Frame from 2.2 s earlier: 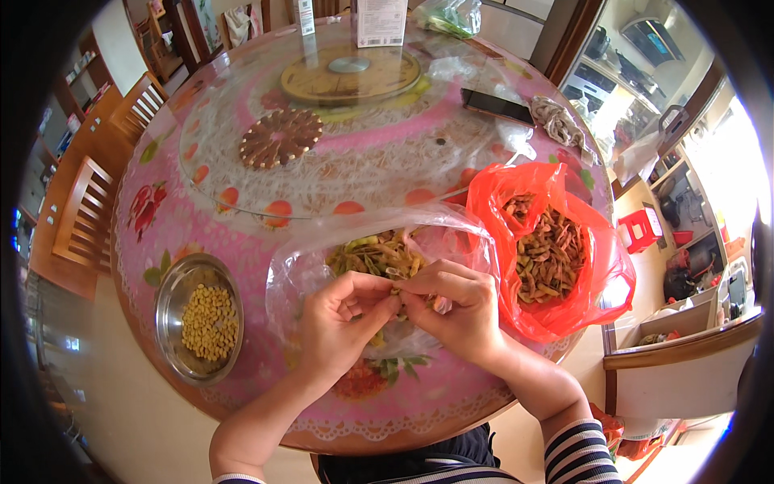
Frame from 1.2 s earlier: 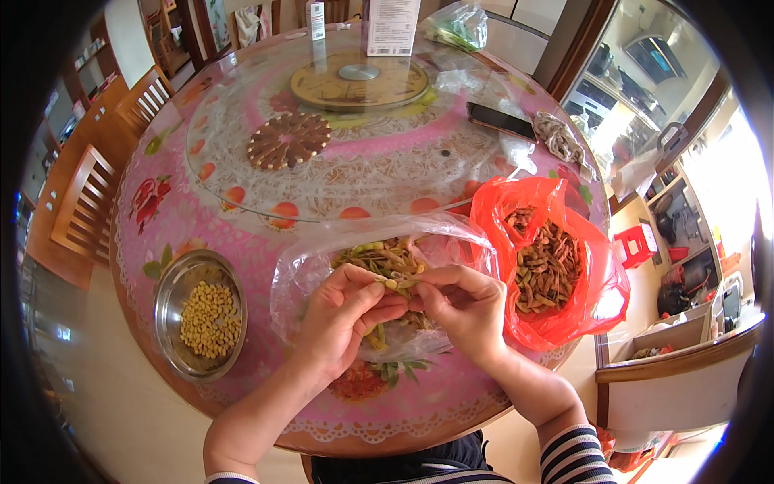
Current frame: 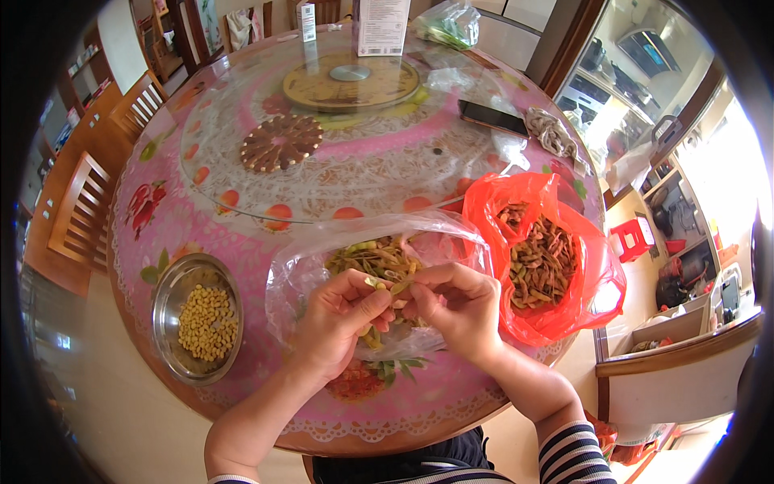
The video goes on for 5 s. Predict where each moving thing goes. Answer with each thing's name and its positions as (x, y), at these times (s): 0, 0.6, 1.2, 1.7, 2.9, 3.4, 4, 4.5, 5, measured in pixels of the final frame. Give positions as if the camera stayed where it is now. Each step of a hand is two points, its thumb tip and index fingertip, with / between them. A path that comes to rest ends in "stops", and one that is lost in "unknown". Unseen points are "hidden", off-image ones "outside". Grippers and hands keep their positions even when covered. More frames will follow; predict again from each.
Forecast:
soybean pod: (394, 287) (382, 293) (389, 294) (376, 299) hidden hidden hidden hidden hidden
soybean pod: hidden hidden hidden hidden hidden hidden (508, 259) (401, 293) (394, 292)
left hand: (382, 291)/(384, 285) (381, 294)/(381, 283) (369, 295)/(381, 285) (356, 279)/(365, 275) (363, 290)/(372, 292) (375, 292)/(387, 297) (389, 295)/(400, 298) (385, 292)/(389, 280) (383, 293)/(385, 278)
right hand: (411, 290)/(411, 280) (398, 302)/(398, 282) (400, 297)/(401, 284) (399, 297)/(398, 281) (527, 250)/(528, 237) (537, 264)/(536, 254) (507, 263)/(507, 250) (411, 300)/(413, 289) (405, 309)/(400, 302)

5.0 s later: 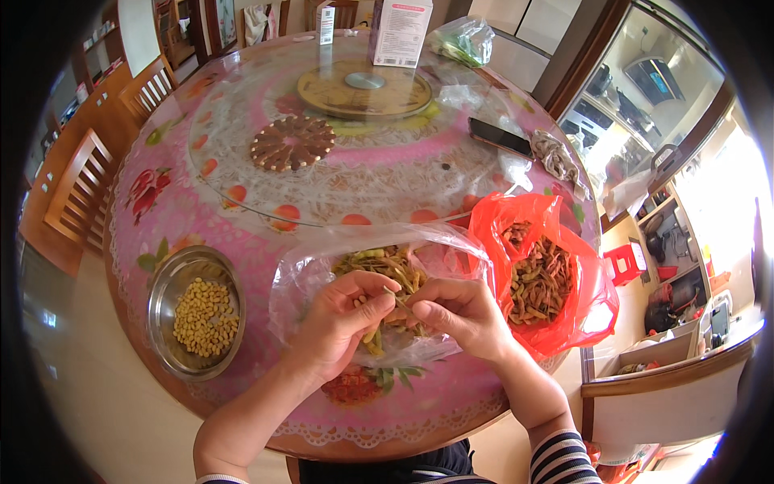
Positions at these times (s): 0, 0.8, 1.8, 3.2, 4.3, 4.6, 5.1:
left hand: (390, 301)/(392, 286) (400, 315)/(400, 303) (404, 321)/(402, 312) (399, 315)/(398, 310) (408, 317)/(405, 307) (396, 307)/(394, 302) (395, 301)/(395, 301)
right hand: (410, 317)/(405, 311) (409, 314)/(408, 293) (416, 313)/(414, 305) (412, 311)/(415, 307) (417, 301)/(420, 292) (411, 304)/(415, 294) (409, 310)/(413, 296)

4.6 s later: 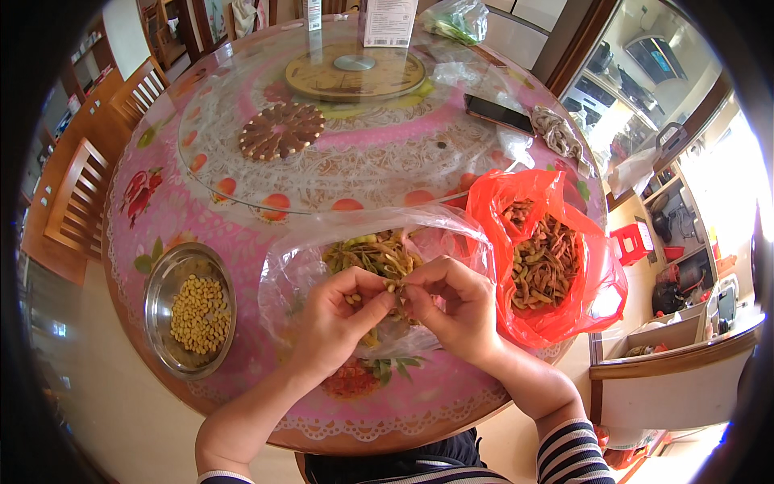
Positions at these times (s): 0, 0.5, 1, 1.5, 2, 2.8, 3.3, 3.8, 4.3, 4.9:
soybean pod: (395, 288) (395, 289) (364, 271) (365, 269) (369, 274) hidden hidden hidden hidden hidden
left hand: (390, 296)/(388, 290) (388, 289)/(389, 289) (349, 260)/(354, 264) (358, 271)/(361, 255) (360, 275)/(361, 260) (297, 264)/(295, 245) (164, 309)/(176, 304) (192, 304)/(188, 295) (357, 304)/(362, 296) (373, 294)/(373, 281)
right hand: (406, 292)/(410, 281) (404, 298)/(408, 283) (404, 305)/(403, 294) (403, 301)/(403, 289) (408, 291)/(411, 276) (398, 285)/(405, 262) (514, 257)/(513, 222) (488, 257)/(486, 233) (535, 252)/(537, 246) (399, 266)/(396, 259)

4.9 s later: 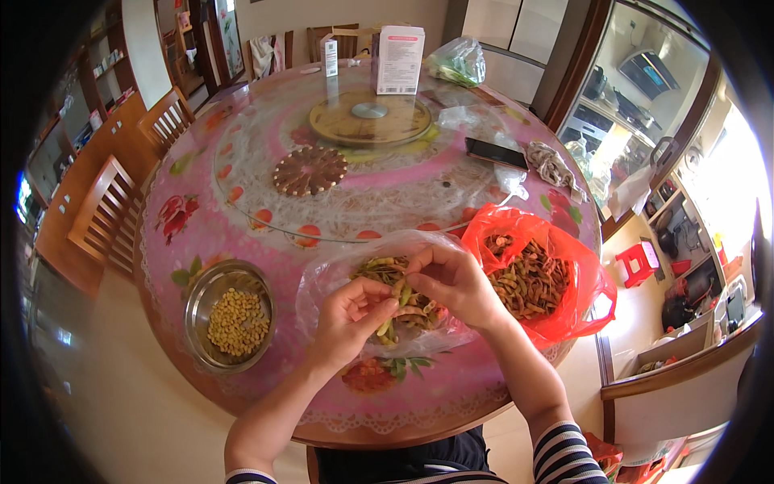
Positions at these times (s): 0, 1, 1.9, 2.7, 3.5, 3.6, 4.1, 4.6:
soybean pod: (400, 287) (399, 300) (400, 313) (399, 310) (404, 303) (405, 305) (398, 309) (419, 284)
left hand: (391, 303)/(391, 293) (401, 312)/(396, 294) (398, 326)/(394, 315) (401, 321)/(398, 319) (394, 311)/(394, 301) (394, 313)/(396, 301) (385, 320)/(394, 305) (360, 306)/(376, 282)
right hand: (412, 279)/(410, 274) (409, 304)/(407, 294) (404, 314)/(398, 308) (410, 315)/(410, 307) (411, 308)/(414, 303) (413, 309)/(414, 303) (405, 323)/(403, 308) (434, 285)/(432, 276)

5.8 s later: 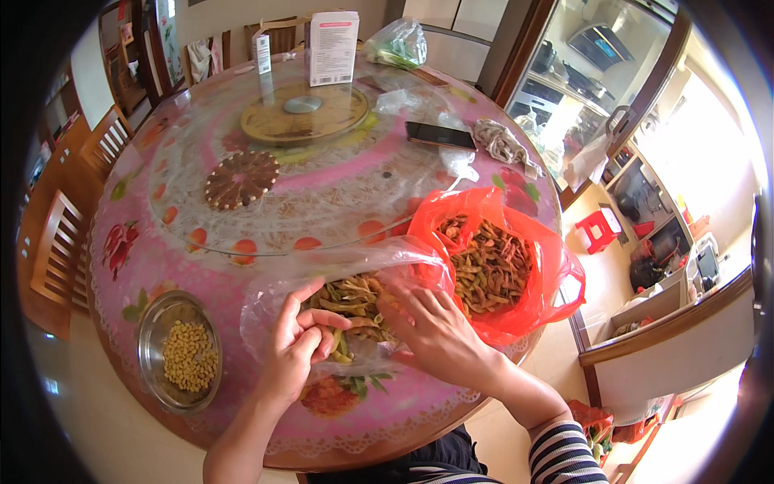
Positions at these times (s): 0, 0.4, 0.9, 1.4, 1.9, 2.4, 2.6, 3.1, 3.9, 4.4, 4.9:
soybean pod: hidden hidden (404, 298) (346, 313) (351, 320) (357, 325) (356, 327) (352, 325) stops
left hand: (319, 332)/(320, 281) (329, 335)/(342, 303) (342, 329)/(354, 323) (346, 330)/(347, 319) (350, 334)/(344, 331) (357, 339)/(350, 332) (355, 340)/(349, 335) (352, 336)/(347, 329) (355, 337)/(349, 327) (357, 337)/(351, 326) (350, 334)/(346, 326)
right hand: (401, 350)/(387, 305) (478, 274)/(477, 265) (410, 294)/(407, 287) (356, 320)/(354, 310) (362, 329)/(356, 316) stops

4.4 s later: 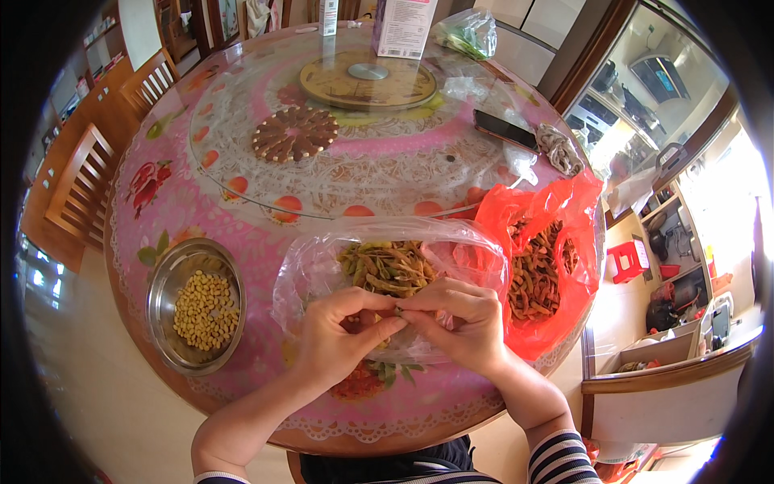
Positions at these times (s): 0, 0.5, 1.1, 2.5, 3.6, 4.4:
soybean pod: (398, 311) (394, 307) (392, 308) (394, 303) (381, 297) (392, 305)
left hand: (399, 322)/(395, 309) (393, 318)/(389, 308) (391, 322)/(385, 316) (377, 300)/(381, 298) (379, 297)/(379, 285) (382, 300)/(384, 296)

